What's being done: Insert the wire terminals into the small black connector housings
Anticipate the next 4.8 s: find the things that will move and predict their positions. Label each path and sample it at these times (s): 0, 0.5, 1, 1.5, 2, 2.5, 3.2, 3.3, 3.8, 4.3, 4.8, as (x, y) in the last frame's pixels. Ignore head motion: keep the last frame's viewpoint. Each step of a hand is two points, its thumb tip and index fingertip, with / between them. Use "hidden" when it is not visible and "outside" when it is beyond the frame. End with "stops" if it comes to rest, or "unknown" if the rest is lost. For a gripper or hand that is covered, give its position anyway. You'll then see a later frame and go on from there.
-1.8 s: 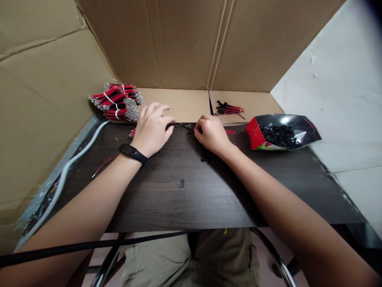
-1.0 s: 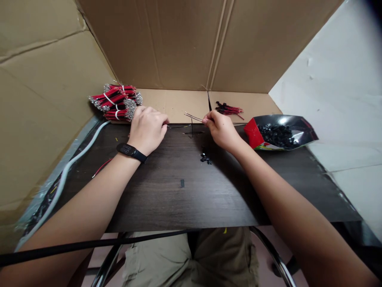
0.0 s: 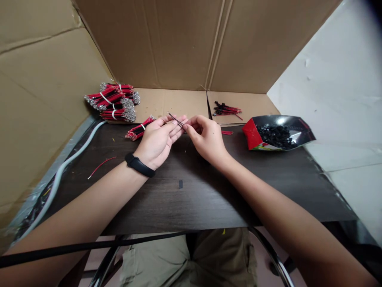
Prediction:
bunch of black wires: (178, 121) (175, 126) (168, 134) (175, 135) (173, 136) (172, 134) (183, 148) (183, 143) (161, 132) (165, 132) (173, 135)
left hand: (177, 122)/(178, 118) (173, 119)/(175, 116) (168, 118)/(164, 123) (175, 120)/(177, 126) (173, 124)/(174, 129) (170, 120)/(177, 131) (189, 129)/(191, 141) (188, 128)/(188, 140) (162, 119)/(164, 121) (170, 123)/(169, 124) (179, 127)/(176, 134)
right hand: (185, 125)/(186, 130) (186, 128)/(184, 133) (190, 138)/(188, 143) (182, 129)/(189, 127) (204, 130)/(200, 132) (204, 125)/(202, 128) (193, 137)/(188, 140) (191, 135)/(187, 137) (179, 126)/(178, 129) (199, 110)/(192, 103) (185, 137)/(177, 140)

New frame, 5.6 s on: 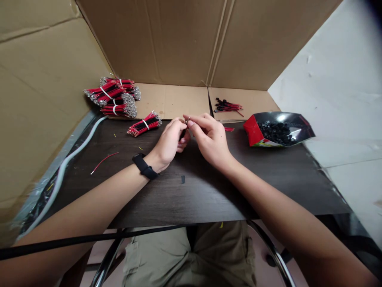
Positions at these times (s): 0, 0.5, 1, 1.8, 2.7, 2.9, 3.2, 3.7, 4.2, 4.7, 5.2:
bunch of black wires: (183, 132) (182, 132) (179, 130) (181, 130) (187, 129) (186, 130) (189, 132) (195, 125) (193, 123) (190, 121) (195, 123)
left hand: (187, 126)/(186, 129) (184, 119)/(184, 133) (181, 115)/(184, 126) (187, 128)/(187, 129) (189, 139)/(193, 133) (188, 138)/(189, 133) (186, 136)/(185, 130) (192, 132)/(191, 131) (181, 117)/(180, 118) (182, 115)/(183, 114) (183, 120)/(182, 118)
right hand: (189, 123)/(181, 118) (188, 125)/(179, 122) (177, 143)/(175, 117) (181, 140)/(177, 111) (192, 126)/(185, 127) (186, 133)/(188, 133) (191, 136)/(186, 133) (195, 130)/(188, 123) (201, 122)/(199, 114) (202, 125)/(195, 122) (230, 122)/(223, 121)

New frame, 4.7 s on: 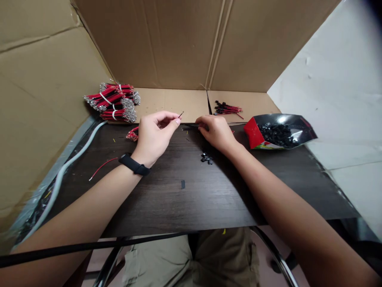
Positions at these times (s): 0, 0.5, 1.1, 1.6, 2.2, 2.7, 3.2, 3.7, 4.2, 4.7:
black wire: (178, 118) (180, 125) (182, 129) (191, 133) stops
red wire: hidden (223, 131) (222, 130) (198, 124) (196, 133) stops
left hand: (182, 120)/(182, 118) (183, 124)/(181, 123) (186, 127)/(183, 126) (195, 131)/(190, 130) (199, 131)/(194, 131) (198, 127)/(193, 129) (195, 126)/(193, 125) (196, 126)/(193, 126) (196, 126)/(193, 125) (197, 127)/(194, 129)
right hand: (202, 128)/(195, 125) (230, 125)/(223, 124) (230, 129)/(226, 133) (197, 129)/(201, 125) (190, 132)/(199, 128) (190, 135)/(197, 130) (186, 137)/(196, 137) (187, 135)/(194, 136) stops

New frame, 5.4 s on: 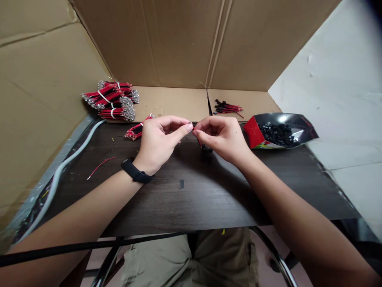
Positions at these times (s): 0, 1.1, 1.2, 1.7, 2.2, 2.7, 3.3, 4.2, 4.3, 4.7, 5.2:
black wire: (195, 132) (213, 117) (214, 116) (217, 117) (208, 123) (200, 130) stops
red wire: (196, 134) (213, 118) (214, 118) (217, 118) (208, 126) (201, 132) stops
small black connector housing: hidden hidden hidden (202, 155) (192, 132) (187, 129) (187, 126) stops
left hand: (196, 127)/(192, 125) (196, 150)/(201, 147) (199, 156)/(203, 152) (199, 155)/(202, 155) (198, 132)/(195, 132) (192, 129)/(194, 128) (189, 126)/(188, 128) (186, 124)/(190, 123) (186, 124)/(191, 123) (186, 127)/(191, 123) (186, 122)/(187, 128)
right hand: (192, 134)/(195, 135) (210, 114)/(212, 119) (212, 114)/(214, 118) (215, 112)/(216, 116) (207, 123)/(207, 125) (200, 131)/(199, 134) stops

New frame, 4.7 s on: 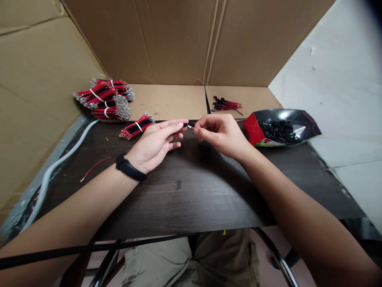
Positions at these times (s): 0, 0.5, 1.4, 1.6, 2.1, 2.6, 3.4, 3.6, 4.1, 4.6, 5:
black wire: (196, 130) (196, 129) (194, 131) (194, 133) (194, 130) (192, 131) (225, 107) stops
red wire: (196, 131) (196, 131) (194, 132) (194, 134) (194, 130) (193, 132) (226, 108) stops
small black connector housing: (185, 124) (183, 124) (186, 127) (186, 130) (190, 127) (188, 129) (217, 105) (214, 108) stops
left hand: (182, 125)/(188, 122) (182, 120)/(183, 127) (189, 125)/(188, 126) (191, 126)/(189, 128) (195, 131)/(190, 124) (192, 133)/(190, 126) (186, 127)/(181, 118) (185, 126)/(180, 121) (182, 124)/(178, 121) (176, 129)/(182, 126) (177, 127)/(178, 132)
right hand: (195, 131)/(195, 134) (194, 131)/(195, 134) (194, 133)/(194, 137) (196, 135)/(195, 138) (191, 131)/(193, 136) (189, 132)/(191, 137) (219, 104)/(215, 104) (231, 101)/(229, 97) (220, 127)/(214, 128) (223, 127)/(219, 130) (221, 126)/(218, 128)

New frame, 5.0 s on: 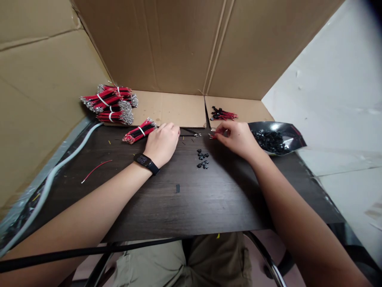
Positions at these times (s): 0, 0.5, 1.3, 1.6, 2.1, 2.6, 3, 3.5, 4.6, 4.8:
black wire: (187, 136) (190, 125) (193, 136) (194, 138) (197, 140) stops
red wire: (215, 136) (210, 129) (199, 144) (200, 147) (199, 145) (198, 145) (198, 145) (199, 145) stops
left hand: (177, 134)/(179, 138) (183, 134)/(183, 134) (193, 136)/(189, 129) (196, 139)/(190, 130) (190, 140)/(194, 137) (191, 140)/(193, 139) (191, 140)/(193, 136) (192, 139)/(193, 136) (196, 138)/(196, 135) (197, 139)/(195, 135)
right hand: (219, 135)/(216, 136) (207, 131)/(210, 133) (189, 144)/(197, 142) (190, 142)/(196, 142) (190, 142)/(195, 144) (189, 148)/(196, 145) (189, 146)/(195, 145) (191, 143)/(193, 145) stops

